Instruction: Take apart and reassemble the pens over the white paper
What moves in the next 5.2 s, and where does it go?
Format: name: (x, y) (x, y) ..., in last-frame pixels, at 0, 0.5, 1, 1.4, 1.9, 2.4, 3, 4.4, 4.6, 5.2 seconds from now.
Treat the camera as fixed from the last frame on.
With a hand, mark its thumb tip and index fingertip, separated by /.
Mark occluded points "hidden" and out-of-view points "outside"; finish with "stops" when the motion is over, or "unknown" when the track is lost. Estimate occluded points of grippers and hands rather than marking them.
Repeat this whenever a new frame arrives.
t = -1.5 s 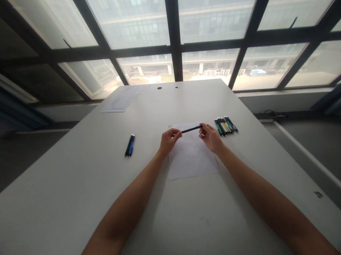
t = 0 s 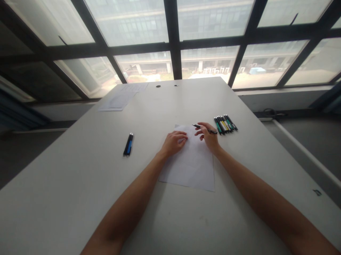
dark green-black pen: (205, 130) (204, 131) (203, 132) (206, 133) (198, 135) (198, 135) (203, 129) hidden hidden (215, 126)
left hand: (185, 141)/(189, 139) (185, 140)/(189, 139) (185, 140)/(189, 139) (185, 138)/(186, 136) (196, 148)/(195, 142) (196, 148)/(196, 142) (179, 133)/(181, 132) stops
right hand: (201, 126)/(199, 126) (196, 132)/(198, 135) (195, 134)/(197, 136) (204, 128)/(203, 124) (196, 137)/(193, 128) (198, 135)/(192, 128) (202, 133)/(202, 116) (215, 123)/(216, 123) (216, 123)/(216, 124) (210, 122)/(205, 128)

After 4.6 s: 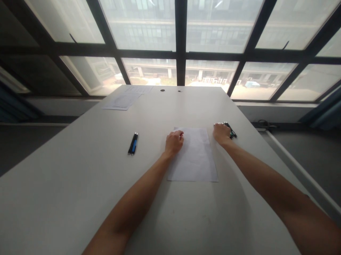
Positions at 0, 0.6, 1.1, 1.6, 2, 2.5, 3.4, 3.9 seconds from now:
black pen: (132, 144) (132, 144) (132, 144) (132, 144) (132, 144) (132, 143) (186, 133) (191, 131)
left hand: (182, 136)/(184, 135) (182, 137)/(184, 135) (181, 137)/(183, 136) (177, 135)/(179, 133) (149, 133)/(149, 131) (131, 146)/(131, 143) (189, 134)/(184, 133) (180, 132)/(178, 131)
right hand: (217, 129)/(217, 130) (212, 127)/(207, 133) (201, 134)/(200, 141) (200, 135)/(198, 141) (202, 132)/(198, 139) (202, 132)/(198, 139) (197, 135)/(195, 134) (202, 131)/(202, 130)

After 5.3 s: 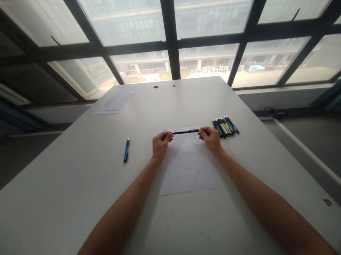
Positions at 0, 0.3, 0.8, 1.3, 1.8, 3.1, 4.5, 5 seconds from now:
right hand: (200, 130)/(199, 132) (200, 130)/(199, 132) (200, 130)/(199, 132) (200, 129)/(200, 132) (200, 129)/(199, 134) (201, 128)/(200, 136) (201, 128)/(202, 139) (200, 130)/(198, 132)

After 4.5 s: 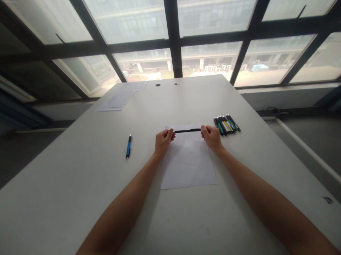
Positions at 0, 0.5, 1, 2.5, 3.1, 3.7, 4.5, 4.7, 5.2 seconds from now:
left hand: (173, 129)/(175, 136) (178, 134)/(177, 132) (177, 132)/(177, 138) (177, 131)/(178, 134) (178, 132)/(177, 134) (179, 132)/(178, 128) (176, 131)/(177, 139) (176, 131)/(177, 139) (175, 133)/(178, 130)
right hand: (202, 126)/(202, 136) (201, 127)/(199, 129) (197, 130)/(197, 131) (199, 129)/(199, 129) stops

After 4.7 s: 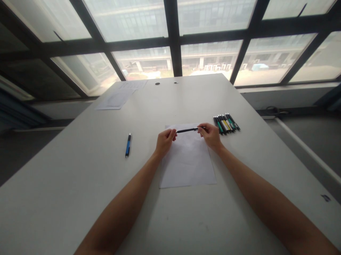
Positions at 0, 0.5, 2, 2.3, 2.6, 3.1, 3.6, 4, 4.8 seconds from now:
black pen: (190, 130) (191, 128) (199, 125) (198, 126) (197, 127) (195, 130) stops
thin pen refill: hidden hidden (180, 128) (175, 126) (180, 129) (185, 135) (187, 135) (187, 133) (189, 130)
small pen tip cone: hidden hidden (165, 133) (164, 134) (167, 135) hidden hidden hidden (176, 138)
left hand: (175, 130)/(176, 138) (175, 132)/(177, 129) (173, 130)/(174, 130) (171, 128)/(171, 128) (175, 130)/(176, 131) (179, 136)/(181, 137) (180, 136)/(182, 136) (180, 134)/(181, 133) (178, 133)/(178, 132)
right hand: (199, 128)/(198, 128) (200, 127)/(200, 127) (208, 123)/(207, 123) unknown

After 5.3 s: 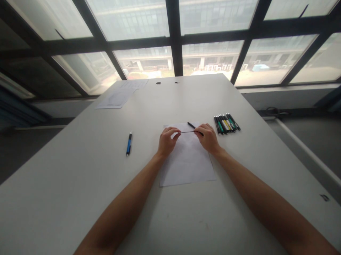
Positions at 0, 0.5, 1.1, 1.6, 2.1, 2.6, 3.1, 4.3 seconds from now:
right hand: (195, 131)/(193, 133) (193, 133)/(190, 135) (194, 133)/(191, 135) (198, 130)/(195, 131) (196, 131)/(193, 133) (195, 132)/(193, 134) (195, 132)/(192, 135) (199, 130)/(200, 130)

